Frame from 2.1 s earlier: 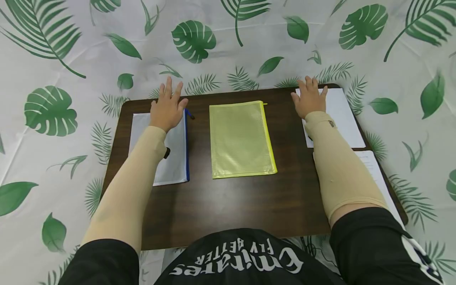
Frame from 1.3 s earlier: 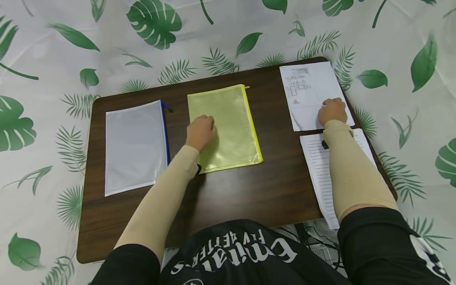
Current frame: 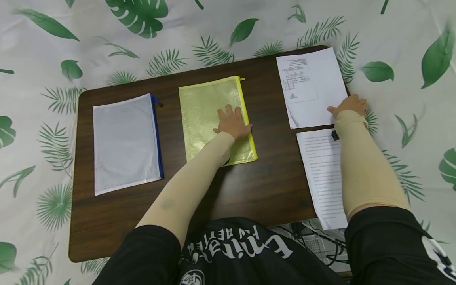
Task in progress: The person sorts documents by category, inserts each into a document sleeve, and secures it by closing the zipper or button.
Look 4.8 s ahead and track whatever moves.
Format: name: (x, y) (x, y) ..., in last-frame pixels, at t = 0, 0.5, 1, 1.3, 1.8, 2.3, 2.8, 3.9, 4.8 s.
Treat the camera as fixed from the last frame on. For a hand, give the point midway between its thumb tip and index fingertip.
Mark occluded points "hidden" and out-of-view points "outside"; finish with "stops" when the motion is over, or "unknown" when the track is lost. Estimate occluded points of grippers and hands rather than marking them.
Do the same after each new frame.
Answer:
white sheet with printed diagram: (313, 87) (313, 87) (313, 87) (312, 87) (312, 87) (307, 89) (304, 90) (301, 93) (295, 89)
left hand: (247, 118) (247, 117) (244, 117) (242, 112) stops
right hand: (345, 104) (344, 105) (343, 104) (343, 104) (343, 104) (348, 104) (344, 101) (342, 97) (334, 96)

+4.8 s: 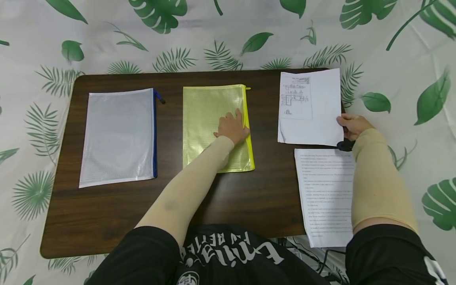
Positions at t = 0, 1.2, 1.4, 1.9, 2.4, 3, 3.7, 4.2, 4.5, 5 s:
white sheet with printed diagram: (310, 107) (302, 105) (296, 106) (285, 111) (280, 116) (279, 121) stops
right hand: (336, 117) (330, 115) (324, 117) (315, 121) (309, 125) (307, 131) (306, 133) (303, 135) stops

